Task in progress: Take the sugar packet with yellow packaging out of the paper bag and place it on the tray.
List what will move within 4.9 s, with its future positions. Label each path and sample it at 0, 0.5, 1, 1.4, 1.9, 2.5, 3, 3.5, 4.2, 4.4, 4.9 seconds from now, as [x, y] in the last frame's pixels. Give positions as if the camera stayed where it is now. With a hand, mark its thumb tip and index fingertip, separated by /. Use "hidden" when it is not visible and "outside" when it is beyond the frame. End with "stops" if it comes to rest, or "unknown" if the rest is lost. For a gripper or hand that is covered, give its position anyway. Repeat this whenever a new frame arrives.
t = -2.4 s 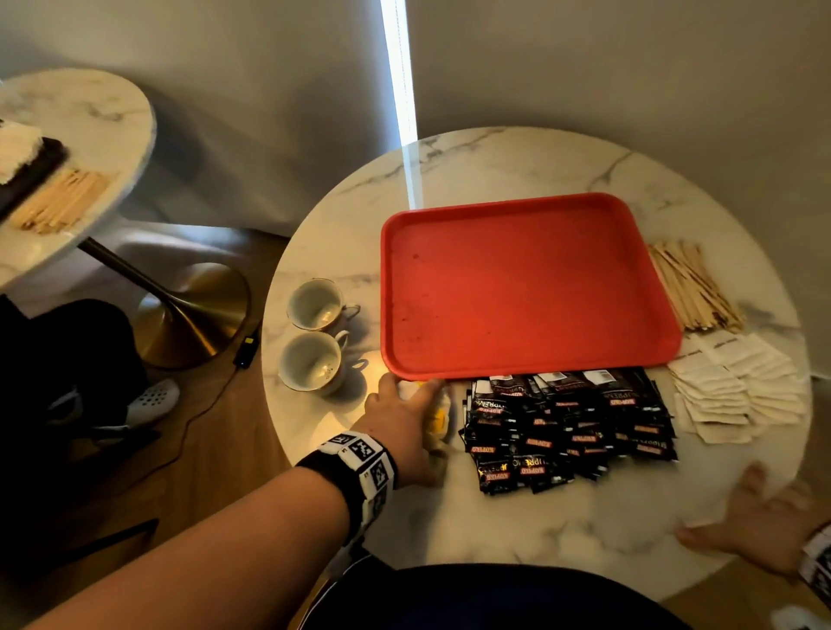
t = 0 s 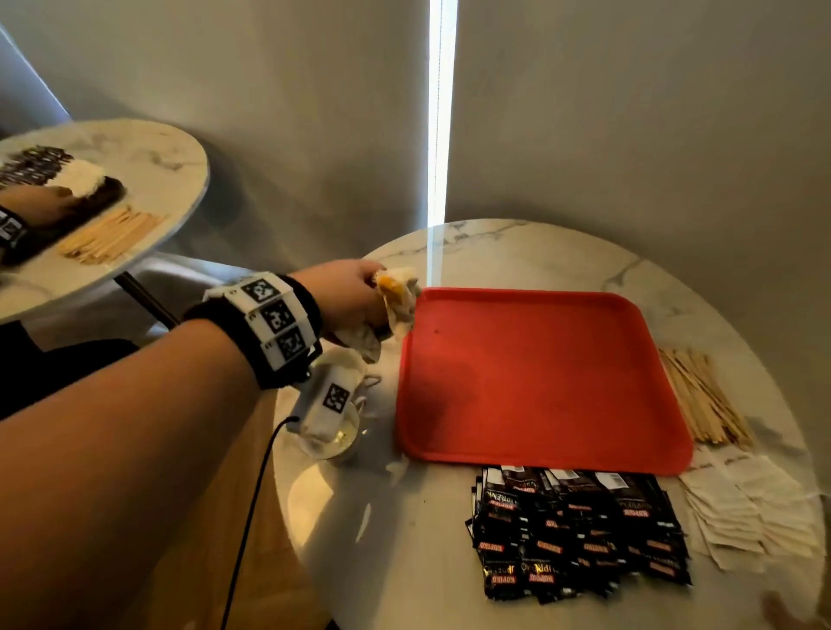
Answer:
bunch of tea bags: hidden hidden hidden hidden [476, 360] [483, 365] [476, 378] [471, 368] [472, 347] [466, 353] [461, 351]
tea bag with yellow tag: hidden hidden hidden hidden hidden hidden [484, 361] [495, 348] [493, 329] [487, 333] [474, 338]
white tea bag: hidden hidden hidden hidden hidden hidden hidden [477, 373] [489, 351] [484, 376] [484, 376]

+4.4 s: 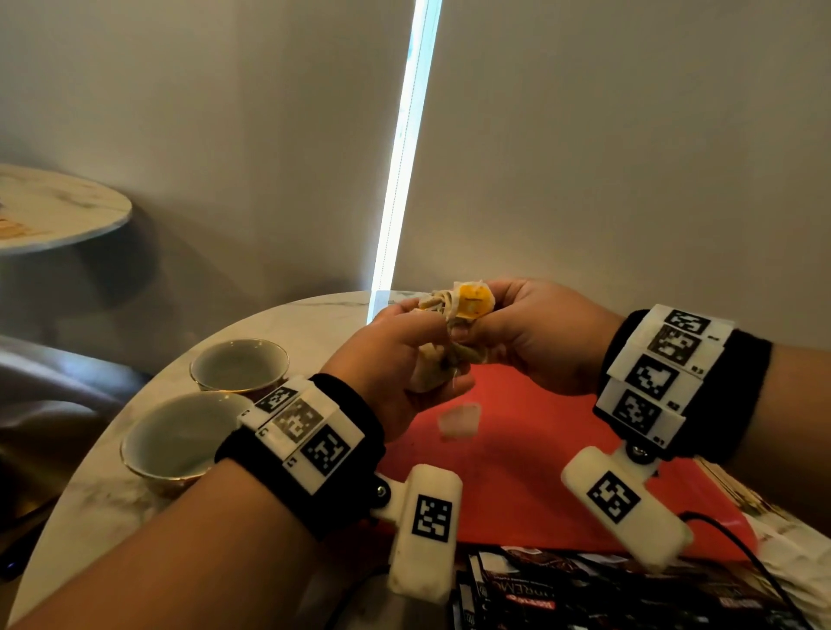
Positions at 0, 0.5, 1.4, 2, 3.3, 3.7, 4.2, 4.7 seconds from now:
bunch of tea bags: [441, 338] [434, 334] [421, 325] [345, 268] [351, 272] stops
tea bag with yellow tag: [473, 303] [456, 305] [480, 278] [465, 295] [390, 358] [390, 353] [395, 348] [399, 350]
white tea bag: hidden hidden [453, 324] [381, 258] [387, 264] [388, 265] stops
left hand: [465, 335]/[462, 309] [452, 316]/[446, 308] [416, 286]/[413, 291] [341, 237]/[316, 242] [350, 242]/[321, 244] [351, 243]/[324, 246] [357, 244]/[330, 244] [358, 246]/[334, 247]
right hand: [459, 344]/[443, 315] [455, 326]/[451, 289] [492, 276]/[483, 273] [479, 291]/[462, 284] [422, 369]/[384, 363] [421, 370]/[385, 360] [418, 391]/[386, 352] [431, 357]/[420, 356]

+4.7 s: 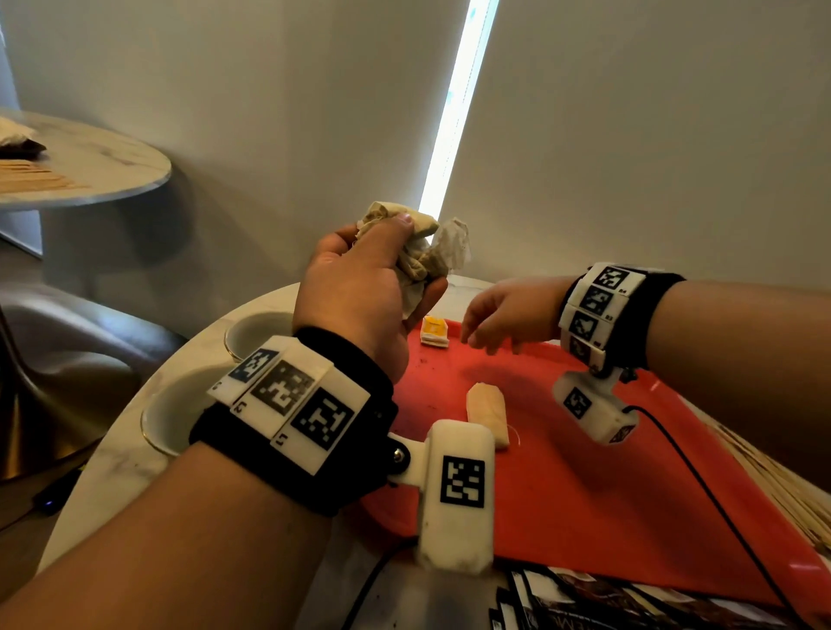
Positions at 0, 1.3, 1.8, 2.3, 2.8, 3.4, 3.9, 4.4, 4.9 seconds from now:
bunch of tea bags: [409, 247] [385, 230] [386, 232] [392, 233] [396, 235] [433, 258] [423, 263] [385, 217] [386, 222]
white tea bag: [487, 413] [423, 309] [413, 325] [418, 324] [416, 328] hidden hidden [411, 320] hidden
white tea bag: [451, 244] [429, 224] [429, 226] [436, 226] [440, 231] [476, 251] [473, 254] [462, 256] [411, 335]
left hand: [415, 216]/[385, 216] [390, 196]/[361, 197] [389, 198]/[365, 199] [395, 199]/[368, 199] [405, 202]/[379, 199] [428, 224]/[414, 226] [420, 227]/[410, 233] [395, 180]/[360, 179] [395, 187]/[365, 184]
right hand: [473, 344]/[460, 342] [435, 281]/[439, 296] [426, 297]/[416, 293] [432, 295]/[423, 295] [423, 319]/[410, 326] [506, 265]/[486, 257] [493, 243]/[492, 238] [478, 247]/[470, 246] [413, 315]/[430, 316]

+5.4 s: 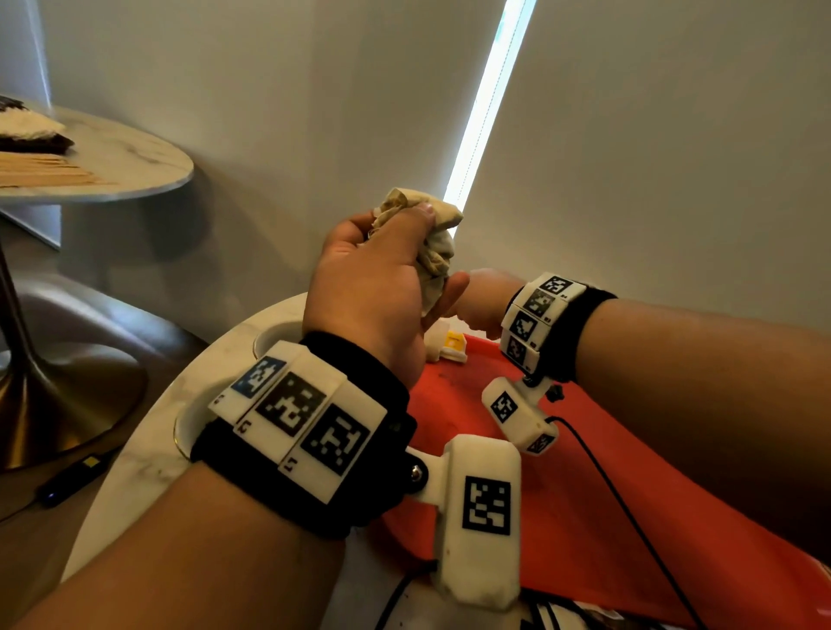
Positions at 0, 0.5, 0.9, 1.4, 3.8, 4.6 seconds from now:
bunch of tea bags: [427, 239] [428, 239] [476, 267] [482, 308] [435, 254] [459, 267]
white tea bag: hidden hidden hidden [543, 275] [436, 344] [446, 357]
left hand: [436, 206]/[404, 203] [439, 207]/[401, 202] [493, 247]/[469, 227] [512, 261]/[491, 249] [435, 219]/[422, 206] [454, 237]/[435, 206]
right hand: [445, 307]/[451, 313] [428, 343]/[430, 340] [513, 189]/[503, 248] [512, 283]/[509, 270] [451, 330]/[447, 324] [477, 229]/[475, 259]

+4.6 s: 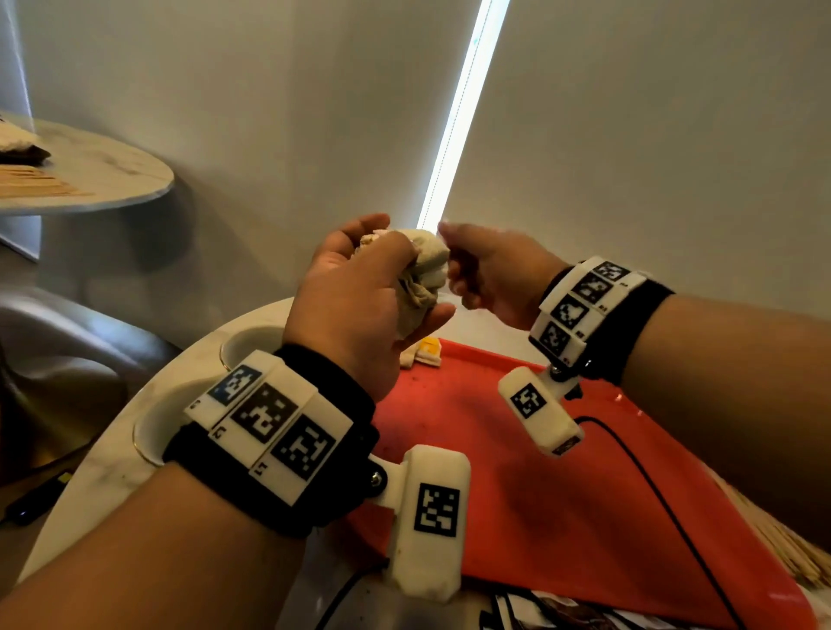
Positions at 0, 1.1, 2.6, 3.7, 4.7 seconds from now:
white tea bag: hidden [457, 261] [406, 357] hidden hidden
left hand: [411, 242]/[394, 213] [415, 255]/[396, 225] [411, 246]/[386, 221] [429, 257]/[411, 242] [415, 254]/[404, 250]
right hand: [441, 235]/[439, 263] [455, 261]/[460, 231] [422, 329]/[423, 329] [457, 244]/[442, 263] [447, 280]/[441, 264]

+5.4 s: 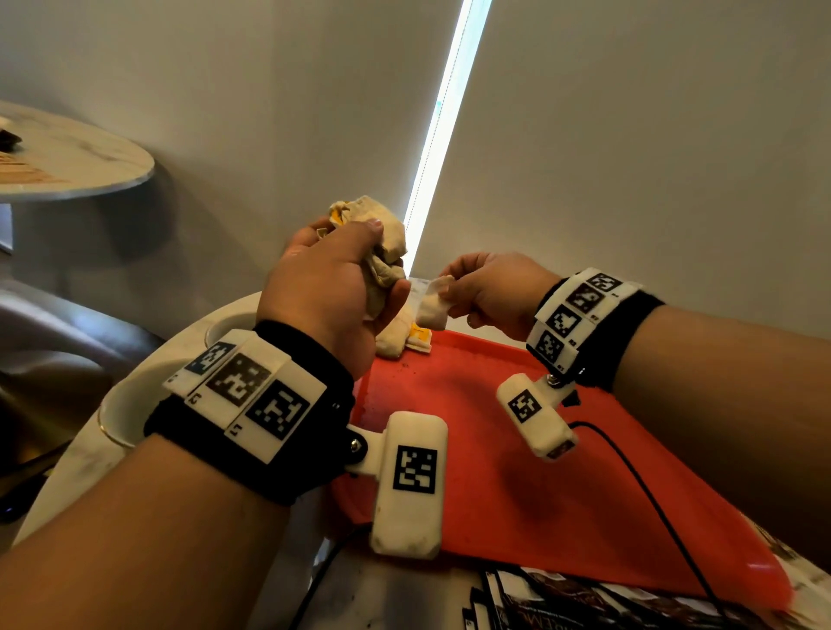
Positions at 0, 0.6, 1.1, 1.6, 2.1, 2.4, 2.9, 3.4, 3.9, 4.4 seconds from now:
bunch of tea bags: [377, 242] [381, 243] [385, 244] [398, 256] [409, 263] [405, 269] [397, 268] [386, 248] [375, 236] [380, 238]
white tea bag: [435, 303] [386, 348] [392, 344] [391, 353] [391, 353] [391, 353] [391, 353] [391, 353] hidden hidden
white tea bag: hidden hidden hidden hidden [424, 255] [425, 253] [441, 257] [444, 269] [396, 345] [395, 343]
right hand: [444, 296]/[438, 286] [399, 334]/[393, 326] [412, 316]/[408, 313] [401, 338]/[390, 331] [417, 225]/[418, 239] [424, 262]/[420, 244] [443, 260]/[439, 247] [453, 257]/[451, 257] [417, 339]/[407, 335] [406, 338]/[402, 344]

